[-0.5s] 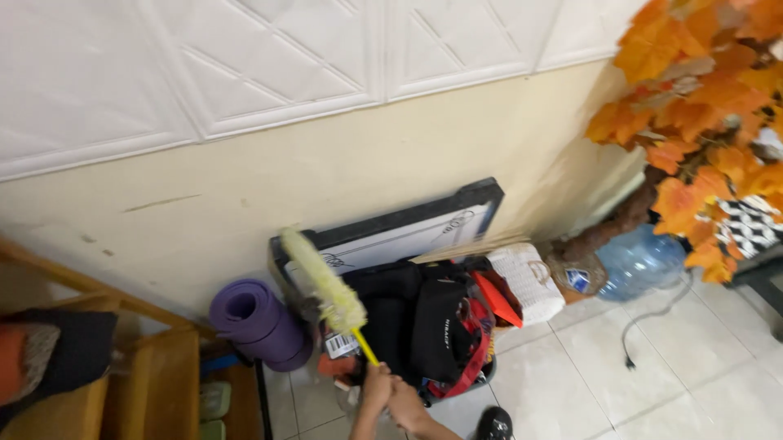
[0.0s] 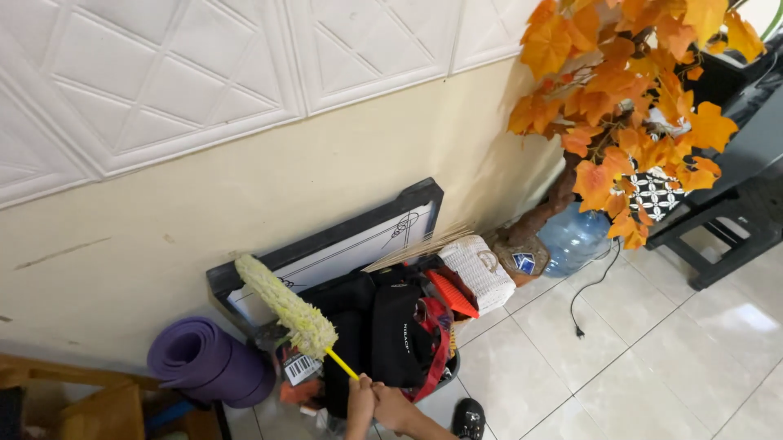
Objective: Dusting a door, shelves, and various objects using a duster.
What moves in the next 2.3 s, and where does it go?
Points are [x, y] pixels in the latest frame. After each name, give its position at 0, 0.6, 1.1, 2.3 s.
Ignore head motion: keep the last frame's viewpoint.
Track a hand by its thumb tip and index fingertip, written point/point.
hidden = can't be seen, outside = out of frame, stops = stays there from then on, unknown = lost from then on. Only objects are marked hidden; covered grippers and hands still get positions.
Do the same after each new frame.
yellow fluffy duster: [301, 320] [353, 298] [460, 251] [536, 245]
left hand: [369, 364]/[372, 368] [412, 345]/[414, 352] [498, 305]/[492, 305] [577, 317]/[583, 327]
right hand: [374, 395]/[369, 394] [414, 378]/[412, 377] [497, 328]/[494, 329] [615, 316]/[612, 318]

